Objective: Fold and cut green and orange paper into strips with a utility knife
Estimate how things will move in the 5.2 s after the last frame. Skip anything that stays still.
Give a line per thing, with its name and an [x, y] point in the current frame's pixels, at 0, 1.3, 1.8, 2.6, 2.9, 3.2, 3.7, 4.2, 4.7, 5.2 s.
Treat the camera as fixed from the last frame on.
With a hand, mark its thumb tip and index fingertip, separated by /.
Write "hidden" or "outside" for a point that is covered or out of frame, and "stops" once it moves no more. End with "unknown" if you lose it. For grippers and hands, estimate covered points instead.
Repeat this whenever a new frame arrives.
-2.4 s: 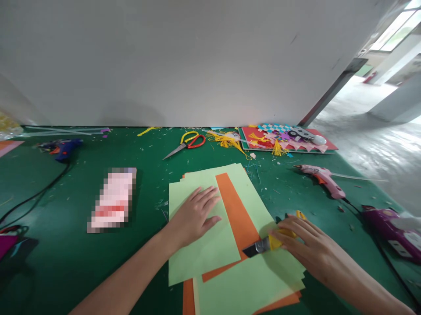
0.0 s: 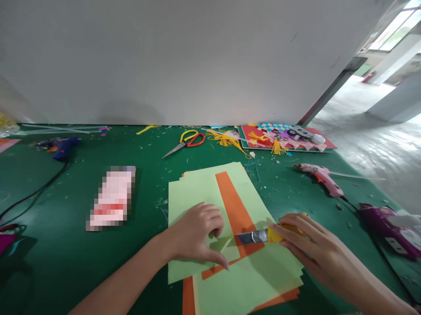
yellow utility knife: [273, 234] [248, 217] [243, 210] [240, 205] [238, 199] [235, 194] [234, 191] [235, 191] [233, 189] [231, 183]
left hand: [234, 277]/[215, 239] [221, 212]/[222, 193] [221, 215]/[219, 193] unknown
right hand: [286, 243]/[269, 228] [255, 224]/[245, 209] [249, 217]/[243, 203] [243, 210]/[238, 198] [242, 205]/[237, 193] [240, 199]/[235, 189] [237, 195]/[233, 184] [240, 197]/[236, 185] [236, 194]/[232, 183] [234, 189]/[231, 179]

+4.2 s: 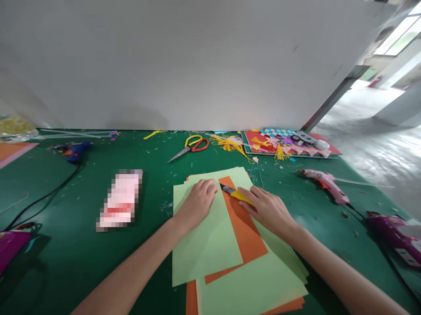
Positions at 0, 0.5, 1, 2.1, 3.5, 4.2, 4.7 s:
yellow utility knife: [239, 195] [238, 193] [235, 187] [252, 184] stops
light green paper sheet: [204, 234] [204, 234] [204, 234] [203, 236] [202, 240] [203, 236] [219, 209]
left hand: [217, 195]/[219, 194] [216, 195]/[220, 194] [216, 194]/[220, 192] [205, 198]/[215, 197] [214, 200]/[221, 199] [215, 200]/[222, 199] [201, 186]/[217, 196]
right hand: [243, 201]/[239, 190] [240, 198]/[236, 188] [238, 193]/[235, 183] [231, 286]/[210, 246] [225, 276]/[210, 254] [227, 255]/[217, 253] [254, 198]/[255, 213]

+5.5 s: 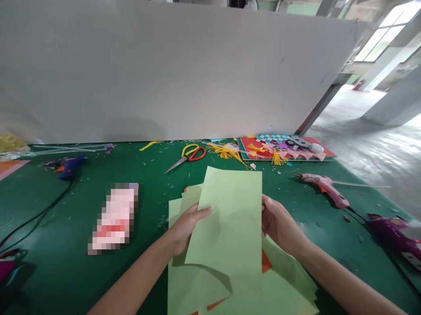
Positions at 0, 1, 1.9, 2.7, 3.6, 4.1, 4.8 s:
light green paper sheet: [229, 229] [230, 242] [234, 243] [237, 246] [243, 249] [243, 249] [235, 245]
left hand: [214, 207]/[216, 205] [229, 226]/[236, 209] [232, 221]/[236, 218] [235, 223]/[223, 209] [235, 226]/[228, 245] [236, 227]/[230, 247] [227, 217]/[213, 235]
right hand: [262, 198]/[250, 206] [238, 216]/[234, 199] [244, 206]/[237, 200] [239, 219]/[236, 201] [237, 223]/[234, 206] [236, 223]/[234, 206] [238, 222]/[232, 236]

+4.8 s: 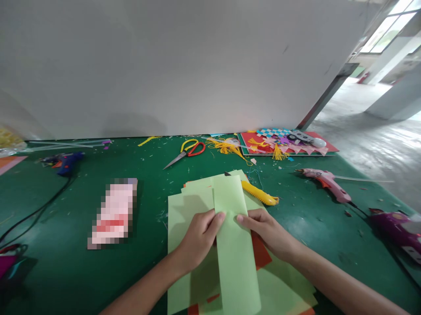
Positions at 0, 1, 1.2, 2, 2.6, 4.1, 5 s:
light green paper sheet: [234, 240] [228, 232] [226, 227] [224, 224] [219, 218] [233, 244] [233, 248]
left hand: [226, 212]/[211, 230] [218, 206]/[211, 224] [216, 205]/[212, 221] [214, 201]/[210, 217] [209, 197]/[208, 213] [228, 217]/[214, 233] [231, 223]/[221, 240]
right hand: [237, 217]/[231, 231] [235, 222]/[253, 249] [233, 228]/[250, 256] [234, 240]/[256, 277] [234, 254]/[239, 289] [240, 214]/[249, 237] [239, 219]/[239, 228]

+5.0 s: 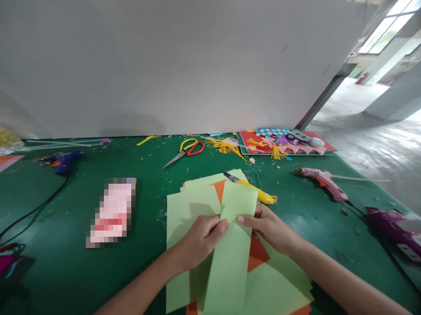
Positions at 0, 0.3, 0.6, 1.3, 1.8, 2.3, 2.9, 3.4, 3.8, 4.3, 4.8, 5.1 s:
light green paper sheet: [232, 246] [232, 242] [233, 244] [234, 264] [237, 265] [235, 266] [233, 267] [233, 268] [231, 267] [224, 263] [223, 265] [221, 270]
left hand: [230, 221]/[219, 239] [229, 220]/[215, 235] [230, 221]/[214, 237] [224, 213]/[216, 231] [225, 218]/[222, 234] [225, 217]/[219, 236] [225, 216]/[219, 234] [226, 216]/[215, 234] [231, 223]/[212, 236] [235, 236]/[227, 242] [233, 238]/[231, 241] [233, 258]/[235, 242]
right hand: [237, 218]/[238, 226] [241, 207]/[251, 226] [245, 202]/[252, 218] [236, 216]/[233, 221] [237, 216]/[239, 226] [239, 210]/[251, 228] [240, 206]/[251, 224] [234, 220]/[256, 232] [234, 219]/[255, 232] [234, 218]/[246, 242] [245, 255]/[242, 257] [244, 259]/[241, 256]

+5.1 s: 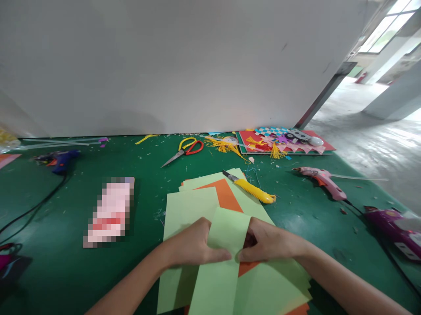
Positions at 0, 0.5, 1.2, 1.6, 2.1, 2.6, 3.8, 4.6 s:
left hand: [231, 258]/[233, 241] [229, 262]/[233, 246] [232, 266]/[231, 250] [233, 265]/[239, 246] [232, 268]/[237, 251] [232, 270]/[237, 252] [230, 270]/[236, 253] [231, 270]/[239, 247]
right hand: [242, 258]/[239, 256] [244, 245]/[251, 246] [254, 233]/[250, 230] [247, 258]/[243, 257] [252, 237]/[249, 236] [252, 256]/[251, 258] [249, 249]/[242, 248] [260, 222]/[258, 218]

